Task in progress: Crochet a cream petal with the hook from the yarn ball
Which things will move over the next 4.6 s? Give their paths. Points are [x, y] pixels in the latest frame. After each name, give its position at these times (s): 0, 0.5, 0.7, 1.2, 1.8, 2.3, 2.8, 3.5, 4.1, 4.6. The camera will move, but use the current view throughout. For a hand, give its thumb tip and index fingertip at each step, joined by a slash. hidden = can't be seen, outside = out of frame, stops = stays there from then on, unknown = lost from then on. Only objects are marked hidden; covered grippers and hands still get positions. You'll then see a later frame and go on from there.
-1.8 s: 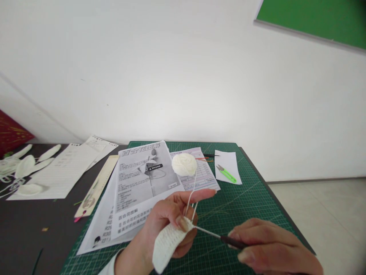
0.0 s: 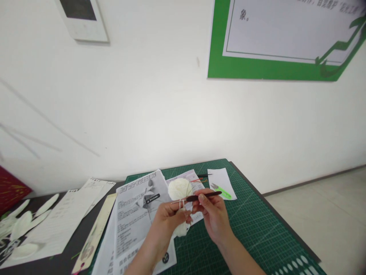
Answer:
dark-handled crochet hook: [200, 196] [196, 189] [197, 190] [201, 188] [201, 189] [200, 188] [197, 193] [190, 195] [177, 180] [157, 177]
cream crocheted petal: [181, 228] [180, 214] [180, 218] [185, 216] [186, 211] [188, 206] [187, 211] [193, 220] [181, 208] [154, 205]
left hand: [194, 212]/[194, 217] [193, 195]/[193, 181] [193, 199]/[189, 181] [195, 199]/[191, 182] [195, 213]/[193, 188] [191, 205]/[193, 188] [180, 195]/[181, 203] [190, 204]/[182, 216] [175, 188]/[177, 199] [160, 184]/[160, 191]
right hand: [200, 195]/[196, 194] [193, 188]/[192, 185] [194, 190]/[194, 185] [198, 188]/[199, 187] [200, 187]/[201, 187] [200, 186]/[200, 187] [197, 189]/[196, 190] [187, 193]/[187, 195] [211, 190]/[213, 183] [217, 188]/[219, 185]

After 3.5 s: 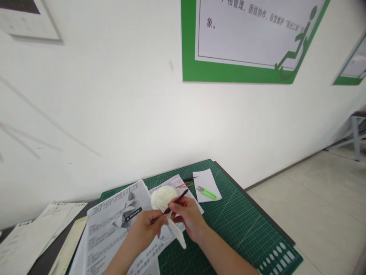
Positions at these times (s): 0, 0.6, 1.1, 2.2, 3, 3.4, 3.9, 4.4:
dark-handled crochet hook: [173, 205] [157, 191] [134, 192] [131, 193] [111, 193] [133, 193] [121, 194] [117, 196]
cream crocheted petal: [177, 232] [162, 222] [130, 225] [112, 243] [101, 233] [109, 240] [117, 239] [117, 252]
green thread snips: [208, 193] [208, 193] [199, 197] [144, 221] [175, 209] [182, 205] [139, 264] [140, 258]
left hand: [173, 215]/[164, 230] [154, 201]/[158, 212] [138, 198]/[137, 207] [130, 207]/[135, 206] [120, 202]/[112, 213] [134, 207]/[123, 222] [125, 210]/[116, 223] [122, 216]/[113, 228]
right hand: [169, 204]/[170, 205] [197, 194]/[199, 187] [203, 191]/[205, 189] [163, 202]/[164, 215] [176, 201]/[175, 214] [179, 200]/[178, 205] [148, 228]/[135, 259] [157, 222]/[141, 242]

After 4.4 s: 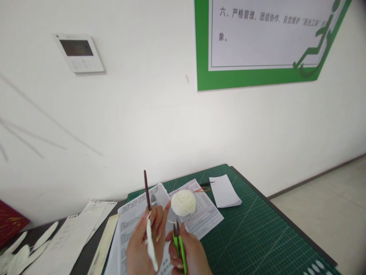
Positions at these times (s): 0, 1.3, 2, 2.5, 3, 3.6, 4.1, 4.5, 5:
dark-handled crochet hook: [148, 196] [158, 190] [173, 188] [167, 187] [166, 191] [188, 198] [197, 195] [201, 192] [205, 197]
cream crocheted petal: [151, 244] [167, 230] [181, 231] [173, 218] [174, 224] [191, 226] [195, 229] [194, 230] [188, 217]
green thread snips: [180, 246] [180, 246] [193, 242] [221, 195] [216, 191] [221, 192] stops
left hand: [152, 213]/[146, 223] [168, 199]/[165, 216] [177, 200]/[180, 212] [172, 195]/[174, 210] [170, 199]/[173, 210] [188, 208]/[191, 213] [186, 208]/[190, 209] [166, 202]/[168, 202] [199, 215]/[197, 219]
right hand: [182, 222]/[168, 239] [186, 224]/[176, 248] [195, 222]/[187, 239] [219, 187]/[210, 199] [213, 189]/[212, 184] [185, 207]/[181, 210] [195, 199]/[192, 205] [198, 198]/[194, 200] [195, 204]/[193, 204]

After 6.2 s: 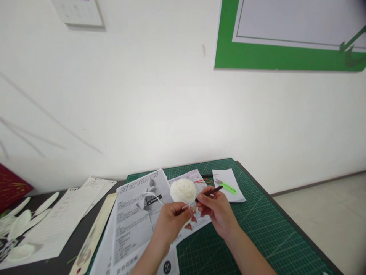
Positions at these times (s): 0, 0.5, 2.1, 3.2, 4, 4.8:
dark-handled crochet hook: [207, 194] [206, 197] [210, 203] stops
cream crocheted petal: [186, 212] [186, 217] [175, 245] [172, 242] [179, 235] [181, 229]
left hand: [198, 208]/[197, 221] [197, 211]/[193, 224] [196, 231]/[202, 236] [188, 232]/[185, 241] [190, 231]/[185, 239] [193, 214]/[190, 230]
right hand: [198, 196]/[201, 194] [199, 194]/[199, 185] unknown

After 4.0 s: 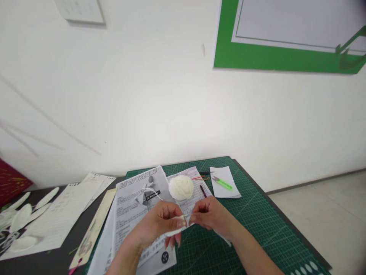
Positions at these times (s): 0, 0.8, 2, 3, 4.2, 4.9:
cream crocheted petal: [176, 227] [178, 221] [182, 207] [178, 203] [176, 203] [197, 201]
left hand: [187, 222]/[182, 230] [189, 207]/[187, 222] [185, 199]/[187, 205] [185, 194]/[188, 196] [182, 193]/[186, 201] [202, 211]/[200, 224]
right hand: [189, 218]/[191, 221] [196, 219]/[189, 193] [179, 209]/[173, 209] [175, 206]/[178, 222] [174, 207]/[175, 226] [190, 202]/[191, 206]

